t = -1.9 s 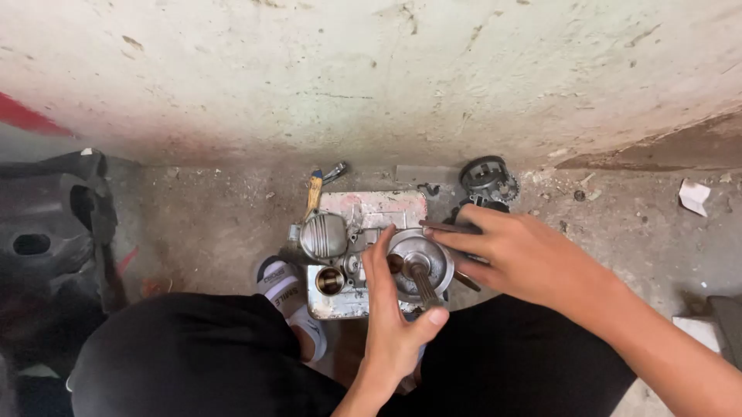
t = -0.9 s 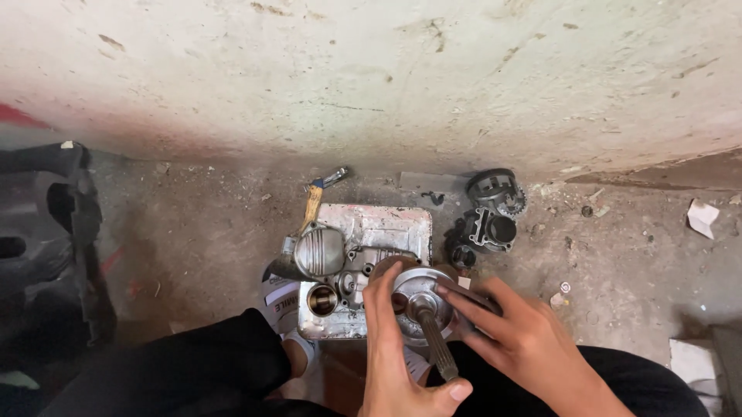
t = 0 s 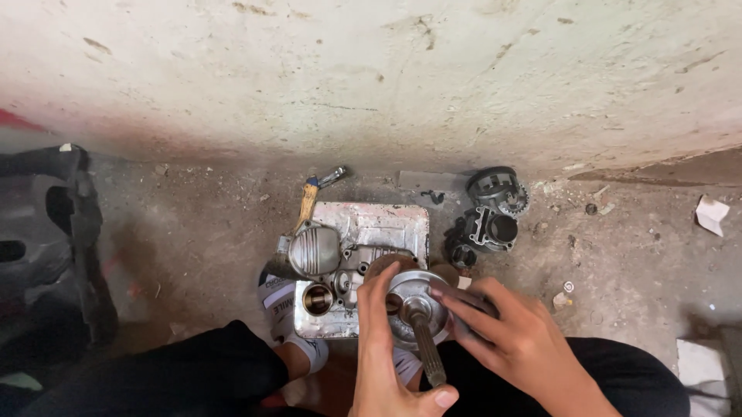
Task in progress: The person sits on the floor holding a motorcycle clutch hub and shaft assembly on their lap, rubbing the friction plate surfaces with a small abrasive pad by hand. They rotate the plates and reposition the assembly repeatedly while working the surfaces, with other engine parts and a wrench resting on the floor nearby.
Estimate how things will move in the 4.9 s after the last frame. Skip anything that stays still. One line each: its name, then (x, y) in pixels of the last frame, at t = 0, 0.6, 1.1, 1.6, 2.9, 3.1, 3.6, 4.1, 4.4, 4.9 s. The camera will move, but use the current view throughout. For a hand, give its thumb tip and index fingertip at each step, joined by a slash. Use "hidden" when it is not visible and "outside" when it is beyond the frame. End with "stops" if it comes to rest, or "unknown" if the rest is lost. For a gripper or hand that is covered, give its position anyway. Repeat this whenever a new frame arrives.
dark flat abrasive stick: (464, 299) (453, 293) (463, 297) (455, 289) (463, 294) (447, 285) (452, 288) (458, 291) stops
left hand: (457, 382)/(389, 265) (463, 386)/(388, 262) (461, 388)/(390, 264) (475, 390)/(388, 264) (464, 387)/(397, 262) (467, 388)/(399, 260) (445, 381)/(404, 259) (449, 389)/(405, 259) (444, 385)/(402, 258) (458, 388)/(401, 260)
right hand: (457, 332)/(441, 294) (449, 327)/(435, 289) (458, 333)/(443, 294) (449, 324)/(431, 283) (463, 332)/(438, 291) (446, 321)/(424, 281) (455, 324)/(431, 287) (460, 327)/(438, 290) stops

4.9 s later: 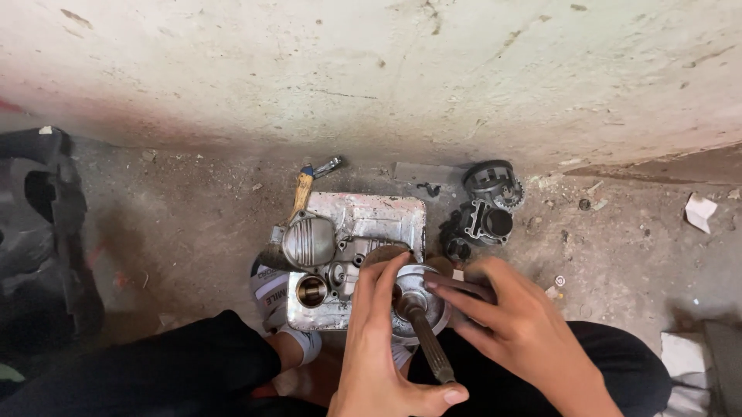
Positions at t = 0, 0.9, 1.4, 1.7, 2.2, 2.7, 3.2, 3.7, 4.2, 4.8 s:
dark flat abrasive stick: (458, 286) (442, 279) (457, 285) (447, 280) (459, 285) (441, 278) (436, 279) (463, 296) (462, 294) (443, 285)
left hand: (458, 386)/(400, 255) (455, 384)/(400, 252) (454, 388)/(404, 255) (459, 388)/(411, 254) (454, 389)/(408, 256) (457, 391)/(405, 255) (444, 384)/(405, 255) (451, 394)/(406, 262) (468, 397)/(401, 261) (464, 392)/(405, 257)
right hand: (456, 322)/(437, 284) (441, 316)/(421, 278) (459, 325)/(435, 284) (450, 318)/(425, 280) (458, 320)/(434, 282) (440, 319)/(419, 279) (442, 325)/(417, 281) (461, 333)/(442, 293) (454, 329)/(442, 290) (439, 324)/(423, 284)

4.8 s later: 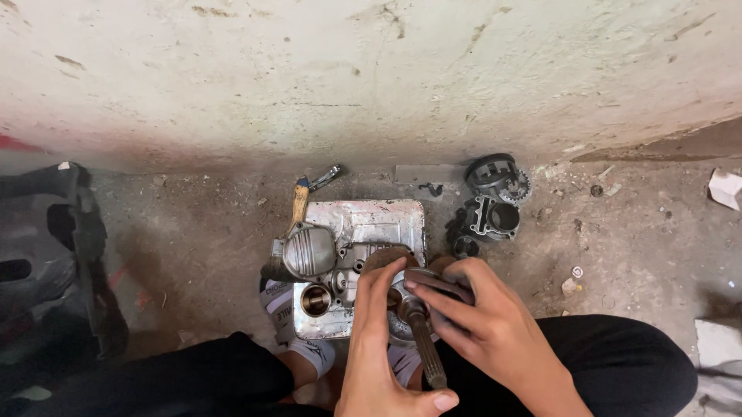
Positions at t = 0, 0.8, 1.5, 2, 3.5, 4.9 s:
silver steel hub disc with splined shaft: (413, 308) (415, 310) (412, 305) (412, 304) (425, 306) (430, 310)
dark flat abrasive stick: (438, 284) (455, 288) (440, 281) (449, 281) (450, 281) (464, 299)
left hand: (458, 389)/(398, 259) (454, 390)/(401, 260) (456, 390)/(396, 257) (451, 386)/(395, 258) (473, 387)/(406, 260) (455, 384)/(407, 265)
right hand: (438, 323)/(417, 284) (453, 323)/(431, 285) (441, 319)/(418, 282) (452, 322)/(422, 280) (450, 320)/(428, 282) (451, 331)/(441, 292)

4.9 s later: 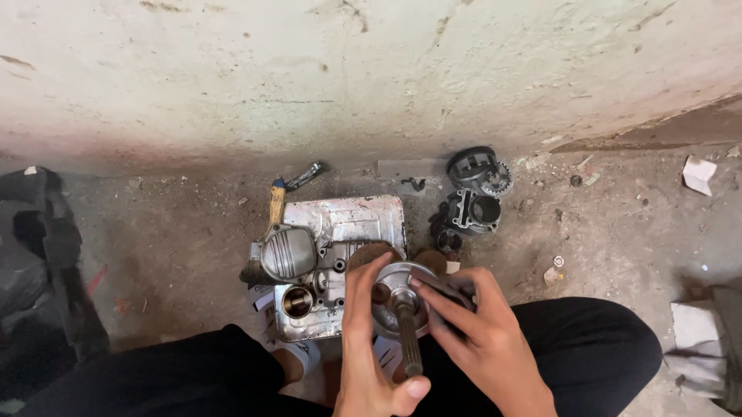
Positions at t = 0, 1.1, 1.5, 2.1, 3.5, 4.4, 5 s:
dark flat abrasive stick: (442, 288) (435, 268) (431, 272) (441, 274) (451, 284) (449, 278) (448, 279)
left hand: (424, 372)/(383, 256) (447, 368)/(381, 244) (437, 359)/(386, 247) (434, 359)/(381, 243) (445, 375)/(386, 248) (447, 371)/(387, 248) (438, 360)/(390, 246)
right hand: (430, 321)/(419, 282) (427, 302)/(415, 263) (425, 307)/(411, 271) (432, 306)/(422, 270) (444, 317)/(429, 279) (441, 313)/(426, 275) (440, 312)/(424, 273)

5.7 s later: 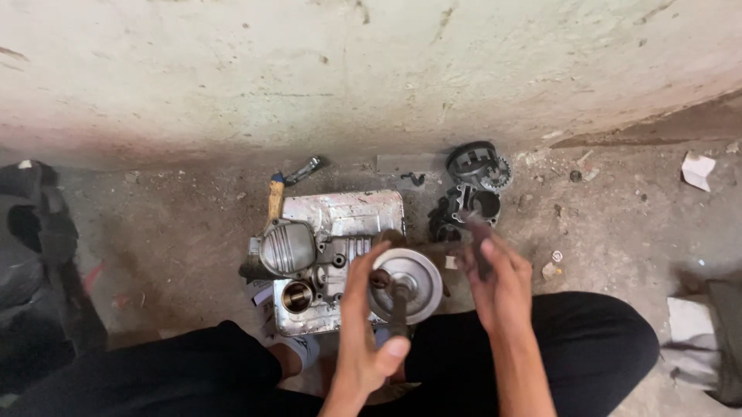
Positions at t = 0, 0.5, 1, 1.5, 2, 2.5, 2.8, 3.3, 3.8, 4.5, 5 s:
silver steel hub disc with splined shaft: (402, 286) (346, 282) (302, 284) (291, 300) (310, 312) (361, 305) (360, 298) stops
dark flat abrasive stick: (480, 243) (432, 265) (424, 268) (379, 301) (439, 270) (448, 308) (419, 291) (401, 279) (411, 283) (416, 284) (397, 271)
rusty brown disc with shaft: (394, 241) (387, 252) (383, 256) (349, 269) (352, 251) stops
left hand: (405, 337)/(383, 246) (316, 335)/(313, 241) (248, 357)/(269, 244) (246, 382)/(266, 254) (257, 406)/(283, 264) (372, 389)/(341, 254) (392, 381)/(340, 251) (399, 369)/(335, 247) (396, 367)/(333, 246) (402, 365)/(333, 246) (411, 366)/(330, 247)
right hand: (485, 246)/(474, 224) (428, 253)/(421, 248) (403, 267)/(412, 246) (359, 303)/(364, 278) (416, 274)/(420, 246) (426, 304)/(427, 281) (405, 310)/(394, 280) (390, 303)/(377, 273) (401, 307)/(386, 279) (408, 307)/(391, 278) (393, 299)/(375, 269)

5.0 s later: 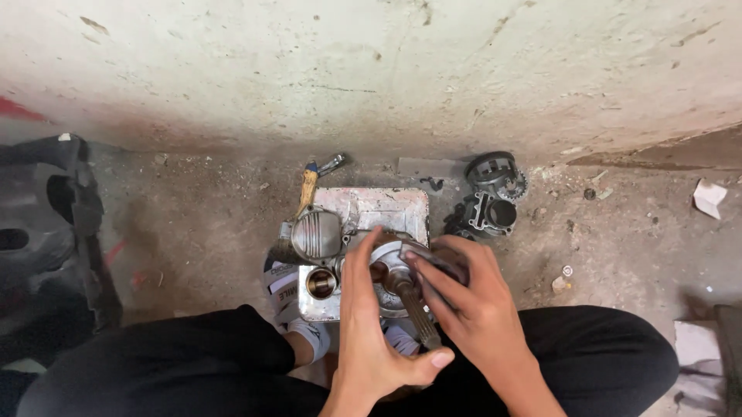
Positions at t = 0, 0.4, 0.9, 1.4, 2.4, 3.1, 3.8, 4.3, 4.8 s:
dark flat abrasive stick: (435, 261) (446, 271) (444, 280) (440, 276) (446, 275) (434, 264) (445, 274) (434, 265) (448, 272)
left hand: (453, 351)/(372, 231) (438, 343)/(380, 230) (384, 363)/(372, 231) (407, 340)/(380, 238) (411, 330)/(392, 234) (423, 296)/(395, 236) (434, 320)/(392, 238) (435, 314)/(391, 237) (433, 323)/(394, 239)
right hand: (427, 288)/(415, 257) (430, 295)/(426, 265) (422, 300)/(427, 270) (419, 295)/(426, 268) (424, 295)/(430, 272) (424, 295)/(413, 261) (428, 305)/(422, 269) (422, 294)/(415, 261) (434, 297)/(428, 267)

